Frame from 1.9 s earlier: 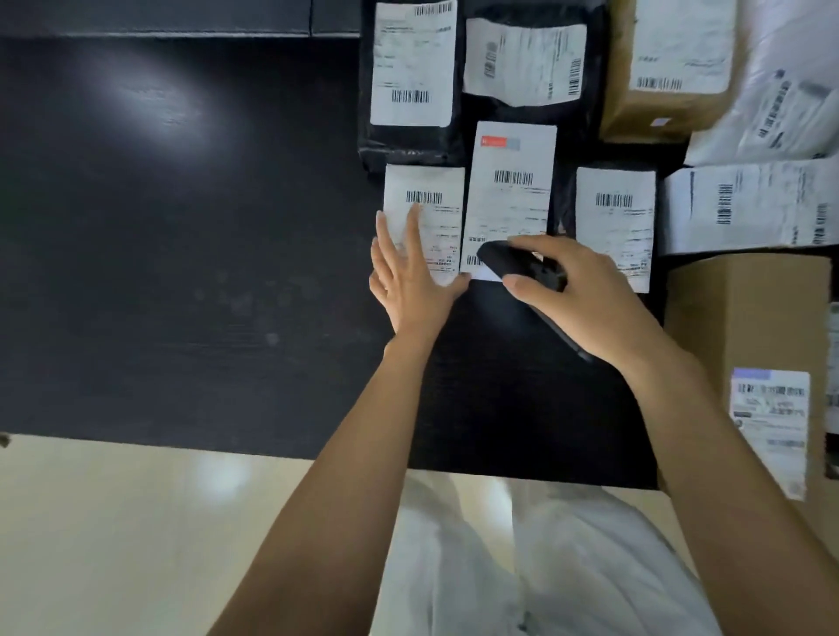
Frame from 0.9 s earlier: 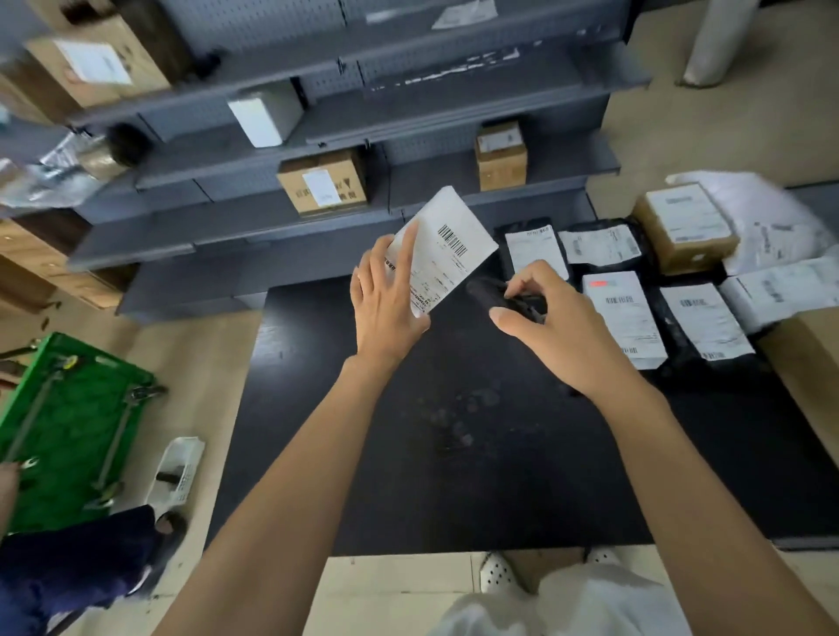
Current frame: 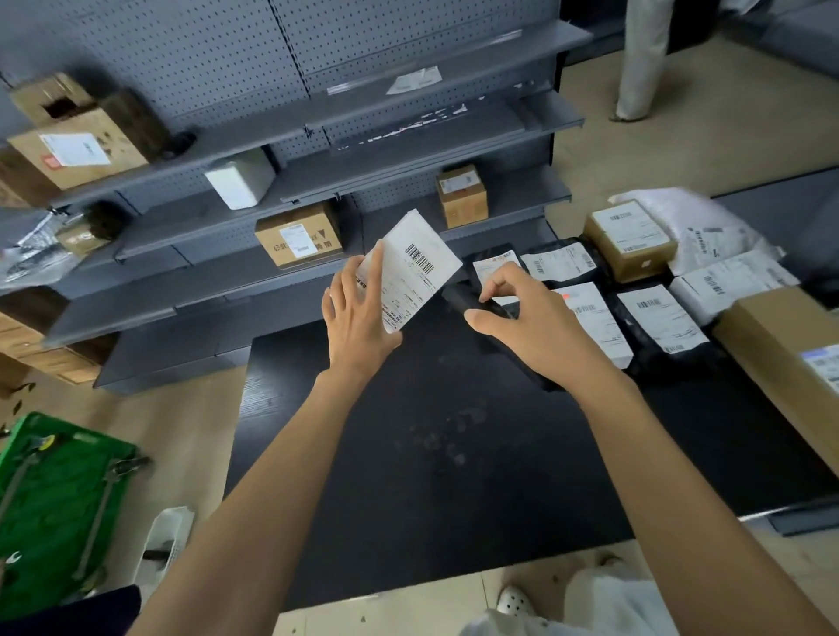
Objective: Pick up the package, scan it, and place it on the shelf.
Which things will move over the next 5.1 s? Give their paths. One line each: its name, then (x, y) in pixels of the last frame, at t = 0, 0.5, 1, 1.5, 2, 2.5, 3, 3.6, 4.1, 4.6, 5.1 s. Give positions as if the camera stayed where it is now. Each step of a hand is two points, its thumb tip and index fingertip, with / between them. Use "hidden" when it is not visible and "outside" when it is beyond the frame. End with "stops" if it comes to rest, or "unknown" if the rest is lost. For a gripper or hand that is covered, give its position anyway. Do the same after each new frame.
black handheld scanner: (485, 312) (773, 407) outside hidden hidden hidden hidden hidden hidden hidden hidden
small white box with barcode label: (410, 268) (673, 333) outside hidden hidden hidden hidden hidden hidden hidden hidden
left hand: (397, 332)/(374, 246) (611, 388)/(621, 300) outside unknown
right hand: (466, 310)/(481, 300) (730, 387)/(754, 376) outside unknown

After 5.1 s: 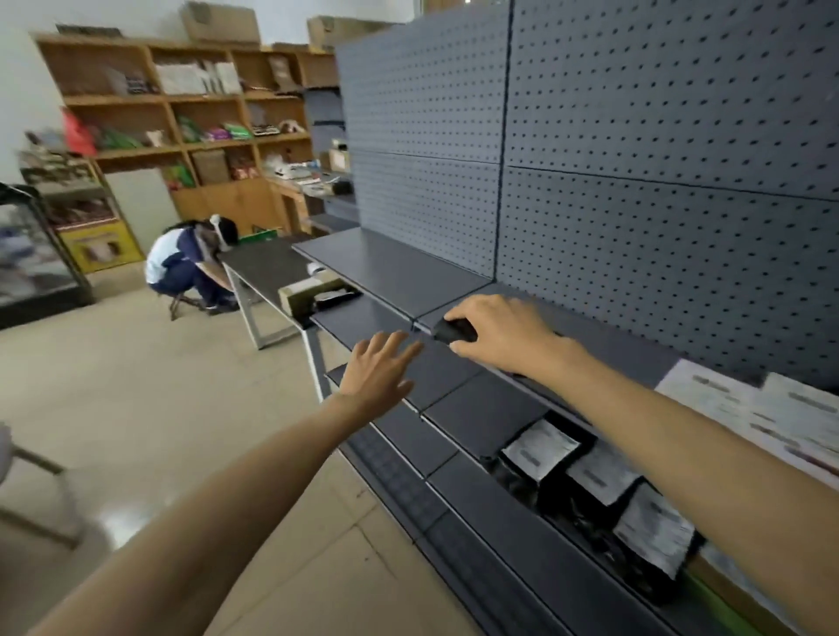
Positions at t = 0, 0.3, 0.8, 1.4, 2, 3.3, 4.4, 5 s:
black handheld scanner: (456, 332) (258, 286) (120, 289) (152, 203) (217, 211) (333, 232) (323, 201) (314, 167)
long black mailer package: hidden hidden hidden hidden hidden (329, 235) (328, 204) (323, 170)
left hand: (410, 387)/(419, 345) (241, 373)/(248, 334) (100, 347)/(103, 322) (128, 249)/(127, 234) (190, 233)/(195, 224) (323, 243)/(332, 236) (319, 218)/(325, 196) (315, 187)/(317, 161)
right hand: (449, 343)/(443, 316) (251, 294)/(249, 271) (112, 296)/(115, 284) (148, 208)/(146, 200) (215, 216)/(221, 212) (330, 232)/(337, 234) (317, 201)/(326, 201) (309, 167)/(318, 165)

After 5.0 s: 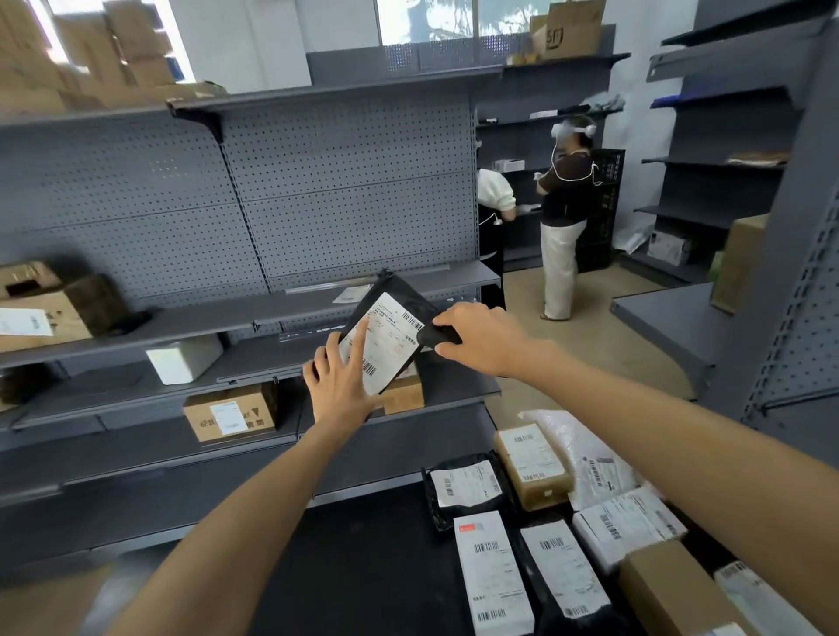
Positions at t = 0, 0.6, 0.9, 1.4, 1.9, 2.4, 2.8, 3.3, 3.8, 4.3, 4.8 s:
black handheld scanner: (439, 336) (470, 350) (502, 377) (713, 433) hidden hidden hidden hidden outside outside outside
long black mailer package: (385, 338) (400, 347) (431, 366) (571, 380) outside hidden hidden outside outside outside outside
left hand: (388, 398)/(358, 319) (402, 406)/(371, 327) (427, 430)/(407, 345) (555, 462)/(540, 354) outside unknown
right hand: (436, 345)/(433, 325) (468, 359)/(463, 333) (499, 387)/(500, 381) (713, 445)/(729, 449) unknown

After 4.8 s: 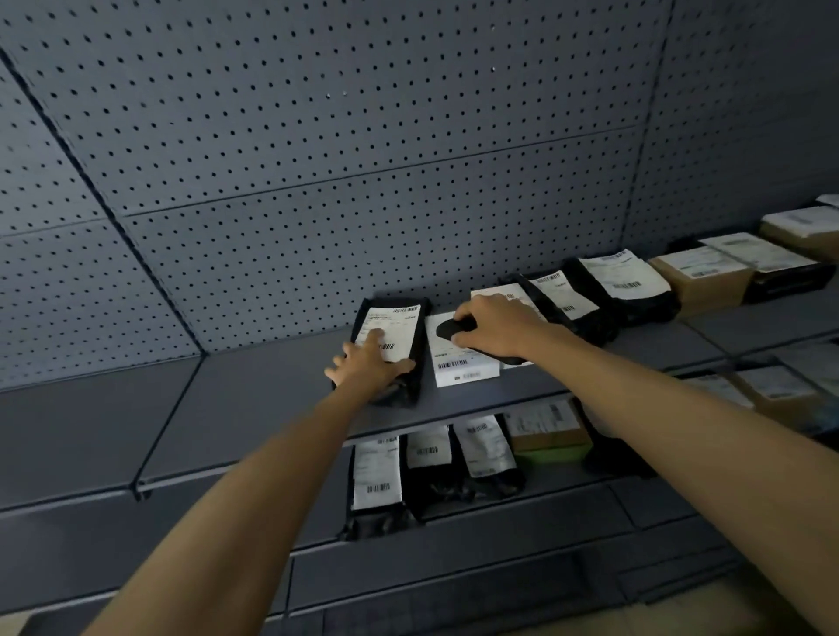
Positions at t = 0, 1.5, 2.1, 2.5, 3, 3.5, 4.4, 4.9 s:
black handheld scanner: (459, 328) outside outside outside outside outside outside outside
left hand: (413, 363)/(381, 335) outside outside outside outside outside outside outside
right hand: (455, 340)/(455, 323) outside outside outside outside outside outside outside

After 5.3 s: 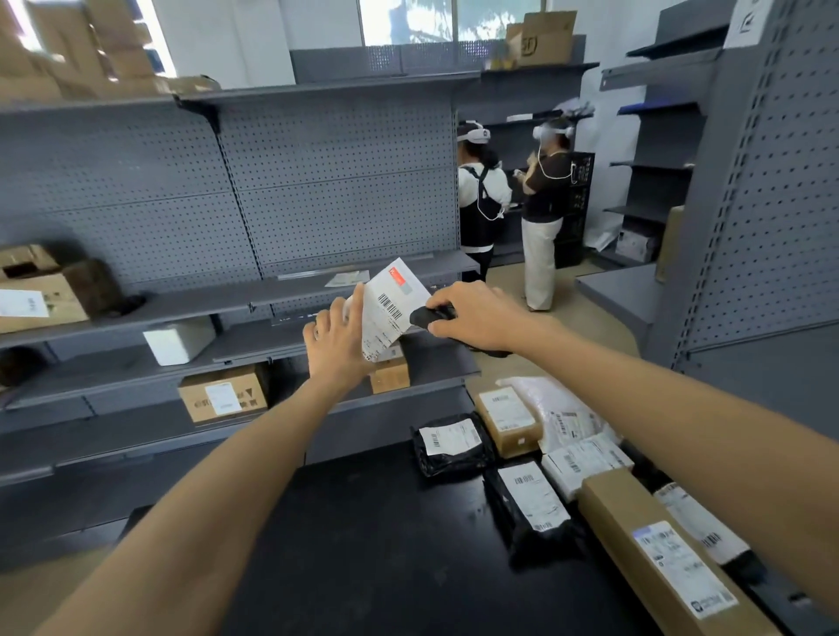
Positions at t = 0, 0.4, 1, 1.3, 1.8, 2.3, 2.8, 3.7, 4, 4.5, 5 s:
black handheld scanner: (434, 316) (442, 322) (565, 439) (739, 510) hidden hidden outside outside outside outside outside
white box with red-marked label: (389, 306) (397, 305) (507, 402) (650, 450) outside outside outside outside outside outside outside
left hand: (382, 365)/(355, 285) (387, 364)/(363, 286) (482, 456)/(489, 373) (600, 510)/(608, 413) outside outside outside outside outside outside outside
right hand: (432, 324)/(436, 319) (440, 329)/(443, 324) (561, 447)/(558, 433) (739, 523)/(723, 496) unknown

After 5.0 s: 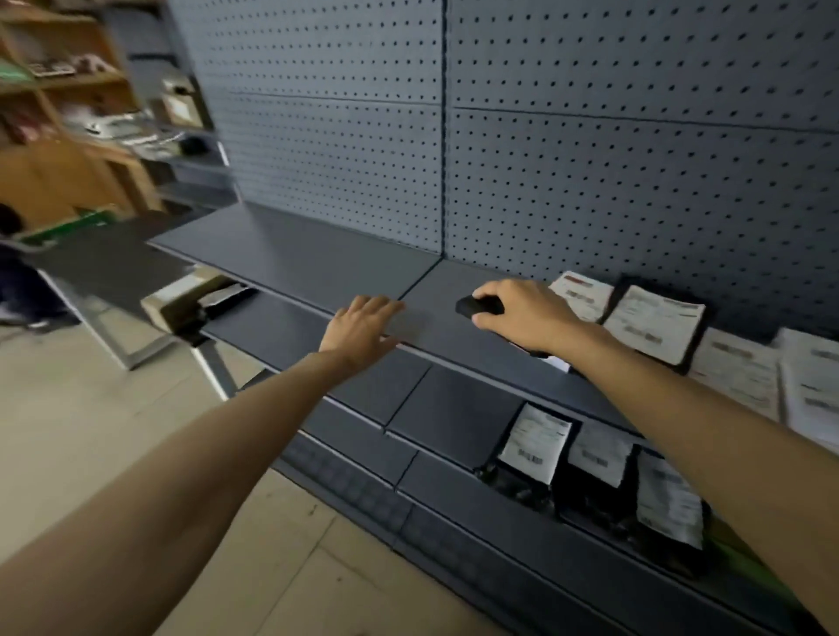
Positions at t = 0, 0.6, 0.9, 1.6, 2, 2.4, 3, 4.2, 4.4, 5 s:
black handheld scanner: (482, 307) (50, 309) outside (55, 222) (117, 214) (169, 204) (218, 222) (205, 234) (196, 223) (138, 170)
wide crinkled black mailer package: (237, 238) (237, 238) (237, 238) (237, 238) (237, 238) (237, 238) (237, 238) (234, 240) (220, 231) (165, 169)
left hand: (399, 340)/(402, 303) outside outside outside (63, 229)/(67, 221) (119, 208)/(123, 207) (191, 225)/(197, 226) (209, 247)/(234, 230) (197, 237)/(219, 219) (148, 184)/(157, 150)
right hand: (474, 315)/(472, 294) (38, 318)/(47, 303) outside (45, 225)/(54, 223) (111, 216)/(118, 214) (164, 206)/(172, 206) (211, 221)/(222, 220) (198, 231)/(214, 232) (190, 221)/(205, 220) (129, 171)/(144, 166)

